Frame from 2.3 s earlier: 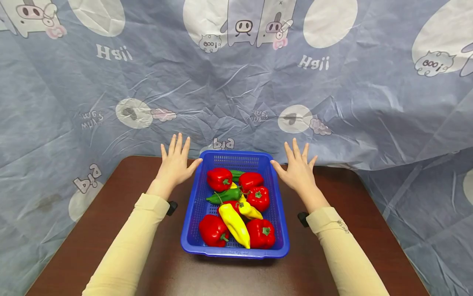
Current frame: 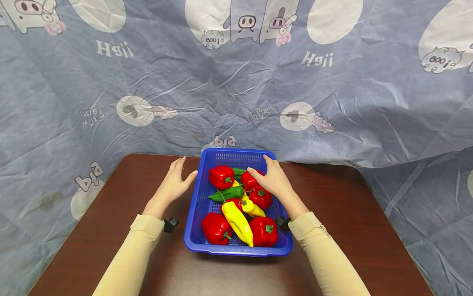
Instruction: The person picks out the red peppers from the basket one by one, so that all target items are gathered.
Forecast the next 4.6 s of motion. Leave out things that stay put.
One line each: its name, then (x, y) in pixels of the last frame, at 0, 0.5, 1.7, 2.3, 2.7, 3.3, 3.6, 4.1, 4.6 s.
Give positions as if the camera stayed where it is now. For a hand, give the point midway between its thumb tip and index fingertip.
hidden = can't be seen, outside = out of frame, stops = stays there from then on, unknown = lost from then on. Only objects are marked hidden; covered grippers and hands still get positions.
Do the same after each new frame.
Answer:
red bell pepper: (260, 197) (260, 197) (260, 197) (259, 196) (258, 196) (263, 186) (270, 181) (289, 170) (309, 176)
left hand: (195, 164) (199, 174) (202, 184) stops
right hand: (262, 162) (259, 173) (262, 194) (263, 197) (264, 196) (269, 184) (277, 177) (302, 170) (324, 172)

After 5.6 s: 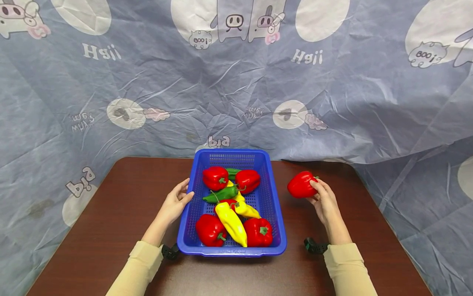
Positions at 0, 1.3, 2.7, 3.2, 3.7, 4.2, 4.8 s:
red bell pepper: (302, 185) (292, 186) (290, 182) stops
right hand: (318, 179) (303, 177) (300, 183) (309, 170) (311, 150) (280, 142) (255, 159)

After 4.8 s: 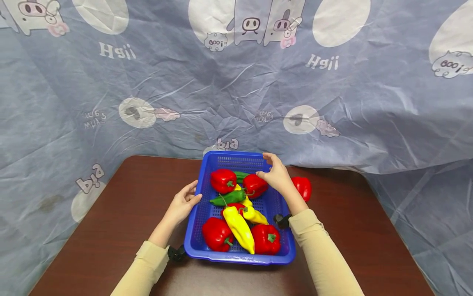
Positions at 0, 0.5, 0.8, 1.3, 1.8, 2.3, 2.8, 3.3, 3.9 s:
red bell pepper: (255, 186) (255, 186) (252, 185) (251, 185) (252, 182) (256, 169) (269, 162) (296, 162) (322, 171)
right hand: (265, 163) (259, 175) (258, 183) (256, 185) (257, 182) (262, 167) (280, 157) (308, 158) (333, 167)

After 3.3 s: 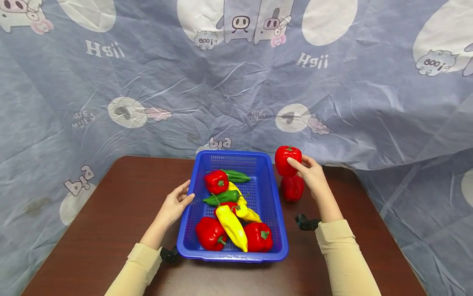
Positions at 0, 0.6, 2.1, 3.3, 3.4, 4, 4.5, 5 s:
red bell pepper: (287, 160) (313, 168) (317, 192) (313, 191) stops
right hand: (300, 156) (324, 165) (331, 189) (331, 188) (331, 187) (331, 165) (312, 152) (279, 150)

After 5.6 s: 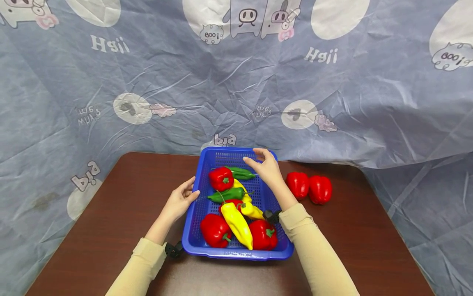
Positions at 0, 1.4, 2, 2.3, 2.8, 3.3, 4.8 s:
red bell pepper: (221, 178) (219, 176) (220, 176) (220, 176) (225, 165) (250, 151) (314, 173)
right hand: (254, 154) (225, 175) (227, 176) (227, 174) (233, 161) (261, 146) (330, 166)

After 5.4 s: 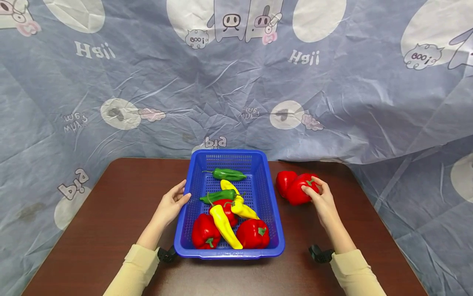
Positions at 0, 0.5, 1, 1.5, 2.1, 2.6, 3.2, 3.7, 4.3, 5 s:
red bell pepper: (302, 189) (297, 202) (295, 210) stops
right hand: (315, 181) (309, 191) (305, 197) (306, 200) (306, 201) (307, 200) (314, 192) (306, 185) (270, 206) (252, 225)

